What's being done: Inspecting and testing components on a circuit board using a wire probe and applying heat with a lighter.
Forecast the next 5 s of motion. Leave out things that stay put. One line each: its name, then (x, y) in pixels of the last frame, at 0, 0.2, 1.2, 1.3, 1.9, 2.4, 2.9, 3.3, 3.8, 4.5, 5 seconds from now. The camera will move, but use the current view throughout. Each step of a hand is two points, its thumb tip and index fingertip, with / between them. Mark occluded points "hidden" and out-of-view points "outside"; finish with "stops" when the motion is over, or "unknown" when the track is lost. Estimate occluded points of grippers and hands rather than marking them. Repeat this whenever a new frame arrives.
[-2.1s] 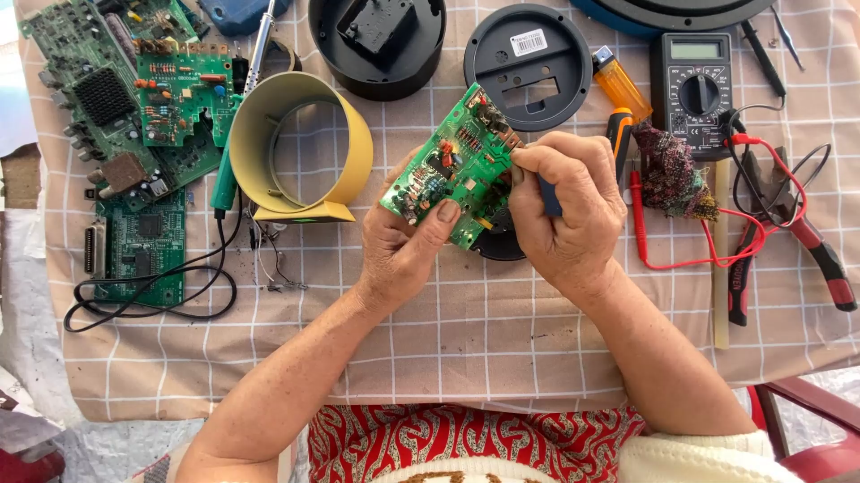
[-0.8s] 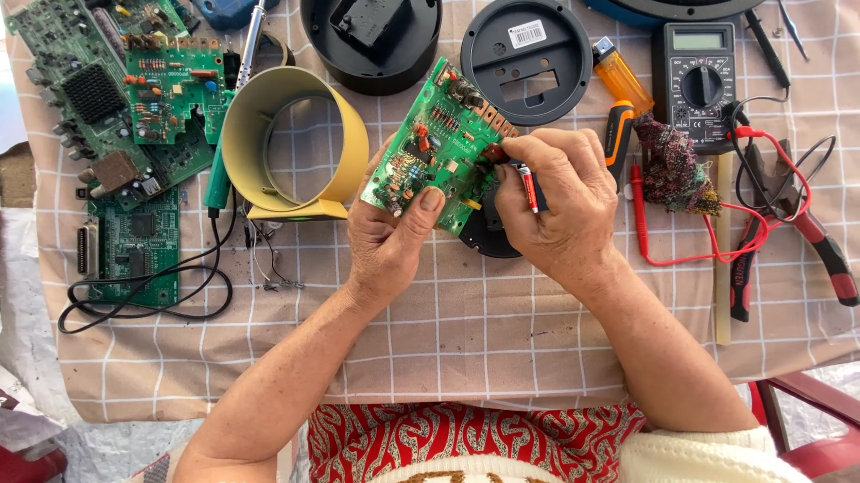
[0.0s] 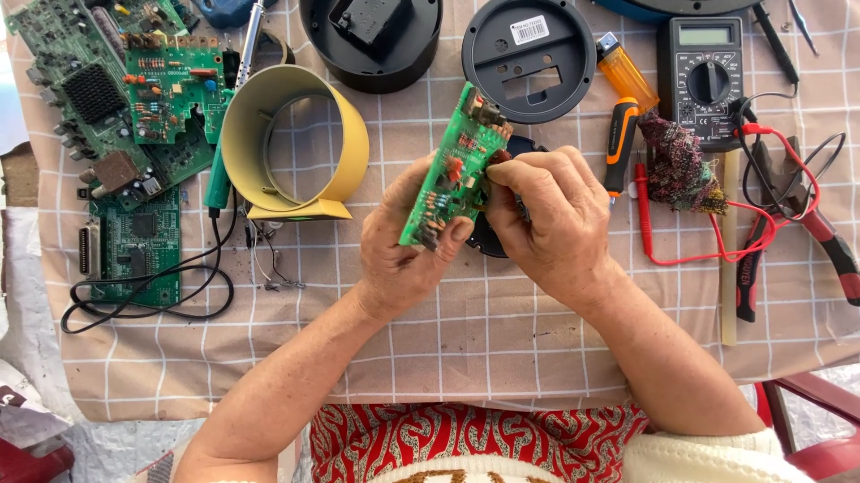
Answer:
green circuit board with copper tabs: (454, 168) (455, 168) (458, 161) (456, 155) (469, 148) (468, 149) (477, 169) (482, 172) (439, 120) stops
left hand: (465, 220)/(428, 157) (468, 223)/(430, 162) (453, 215)/(423, 157) (447, 210)/(421, 152) (446, 195)/(423, 144) (451, 191)/(423, 148) (468, 210)/(443, 168) (472, 215)/(446, 173) (420, 176)/(393, 138) (424, 181)/(389, 140) (419, 172)/(393, 133)
right hand: (508, 169)/(491, 171) (509, 168)/(492, 170) (533, 160)/(518, 160) (534, 148)/(550, 126) (535, 142)/(553, 104) (541, 143)/(550, 113) (521, 142)/(550, 119) (529, 139)/(551, 124) (543, 139)/(541, 137) (486, 179)/(484, 176) (521, 158)/(533, 137)

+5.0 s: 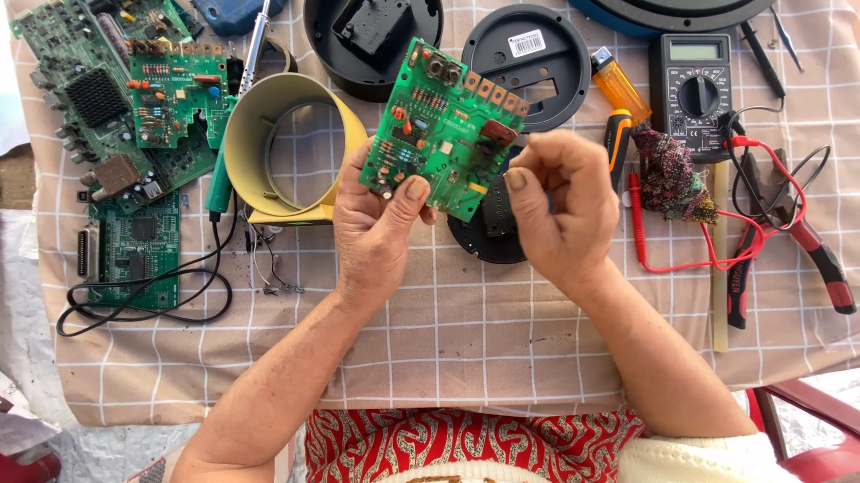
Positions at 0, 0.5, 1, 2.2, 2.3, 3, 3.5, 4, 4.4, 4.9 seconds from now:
green circuit board with copper tabs: (443, 130) (455, 140) (474, 149) (419, 176) (418, 179) (451, 189) (456, 203) (445, 212) (442, 209) (451, 216)
left hand: (419, 180)/(394, 142) (429, 192)/(404, 149) (484, 240)/(417, 156) (339, 180)/(433, 176) (338, 183)/(429, 173) (454, 258)/(402, 168) (431, 226)/(429, 192) (421, 218)/(430, 196) (423, 226)/(425, 201) (444, 257)/(434, 208)
right hand: (518, 168)/(530, 148) (489, 187)/(497, 166) (506, 189)/(524, 186) (511, 183)/(504, 179) (507, 185)/(500, 181) (531, 183)/(512, 180) (522, 179)/(529, 157) (495, 191)/(499, 177) (484, 202)/(488, 185) (491, 199)/(481, 202)

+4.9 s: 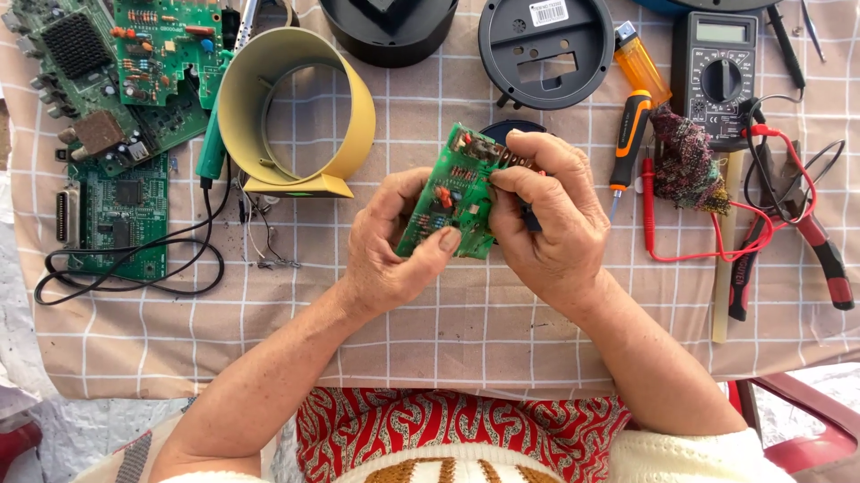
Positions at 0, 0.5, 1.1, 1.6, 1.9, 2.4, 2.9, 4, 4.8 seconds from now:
green circuit board with copper tabs: (461, 190) (461, 198) (461, 195) (474, 194) (474, 196) (478, 202) (462, 160) (443, 148) (463, 157)
left hand: (451, 234)/(442, 181) (460, 243)/(447, 190) (428, 217)/(451, 187) (450, 236)/(466, 193) (459, 246)/(468, 194) (463, 248)/(475, 198) (405, 193)/(425, 158) (397, 185)/(407, 146) (439, 221)/(431, 161)
right hand: (504, 174)/(494, 177) (508, 178)/(495, 184) (511, 175)/(501, 183) (481, 204)/(485, 195) (474, 206)/(478, 194) (477, 209)/(480, 203) (530, 166)/(526, 158) (505, 175)/(503, 168) (506, 174)/(516, 176)

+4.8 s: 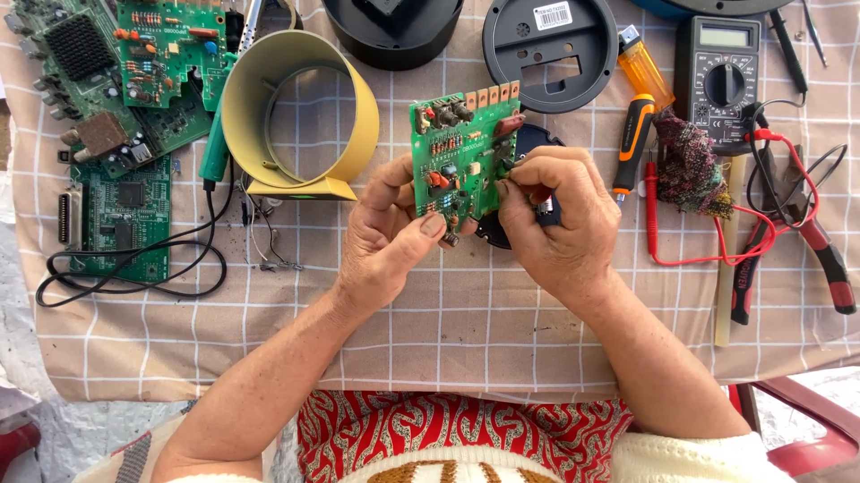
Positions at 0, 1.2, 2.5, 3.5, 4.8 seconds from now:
green circuit board with copper tabs: (464, 157) (456, 152) (457, 150) (474, 161) (496, 186)
left hand: (439, 221)/(432, 161) (423, 204)/(423, 151) (412, 190)/(422, 143) (436, 203)/(447, 159) (220, 178)/(173, 148)
right hand: (506, 174)/(516, 176) (456, 230)/(463, 217) (491, 206)/(489, 201) (475, 208)/(464, 206) (555, 156)/(558, 146)

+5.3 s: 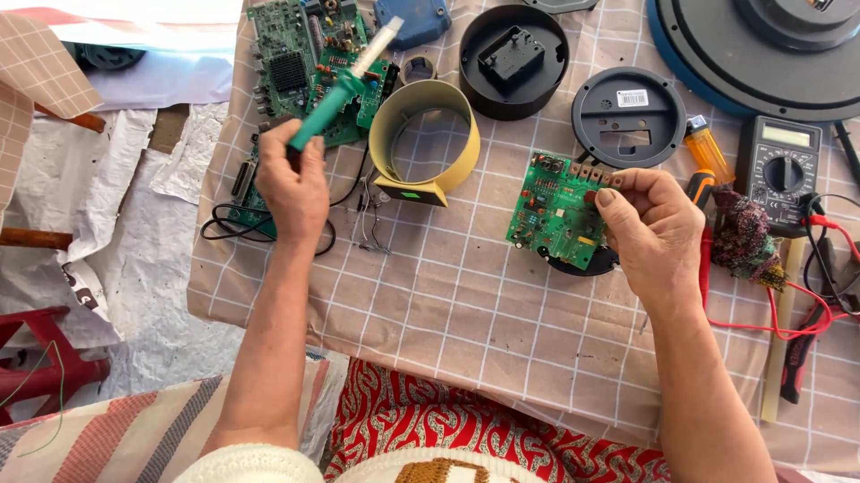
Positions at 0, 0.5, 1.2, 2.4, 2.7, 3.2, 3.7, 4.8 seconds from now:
green-handled soldering iron: (331, 105) (291, 105) stops
thin wire probe with black tip: (368, 219) (368, 219) (367, 203) (364, 210) (359, 195) (317, 136) (647, 84) (590, 166)
left hand: (313, 139)/(298, 127) (310, 150)/(274, 122) (362, 197)/(354, 180) (364, 206)/(352, 190) (358, 209)/(356, 190) (275, 92)/(282, 77) (586, 119)/(609, 94) (568, 181)/(579, 178)
right hand: (601, 194)/(609, 187) (597, 194)/(604, 187) (595, 190)/(604, 184) (595, 191)/(605, 183) (596, 191)/(605, 184) (602, 194)/(603, 191) (602, 198)/(603, 190) (622, 188)/(623, 179)

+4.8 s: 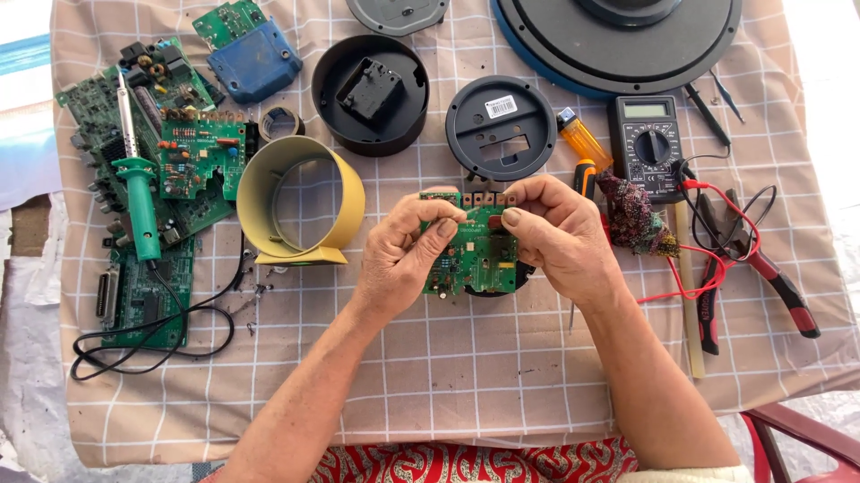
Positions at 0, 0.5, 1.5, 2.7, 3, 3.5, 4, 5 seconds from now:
green circuit board with copper tabs: (468, 244) (468, 244) (480, 280) (475, 267) (471, 263) (463, 243) (451, 232) (462, 244)
thin wire probe with black tip: (469, 201) (470, 181) (528, 263) (561, 219) (555, 251) (556, 223) (594, 212) (581, 249)
left hand: (451, 223)/(461, 218) (441, 214)/(448, 209) (480, 251)/(484, 239) (472, 244)/(476, 232) (469, 239)/(472, 228) (453, 228)/(424, 171) (431, 216)/(412, 171) (444, 227)/(430, 183)
right hand: (508, 213)/(507, 201) (495, 213)/(502, 183) (488, 252)/(486, 242) (525, 215)/(511, 203) (493, 232)/(497, 218) (508, 232)/(517, 209) (552, 193)/(564, 189) (503, 231)/(523, 228)

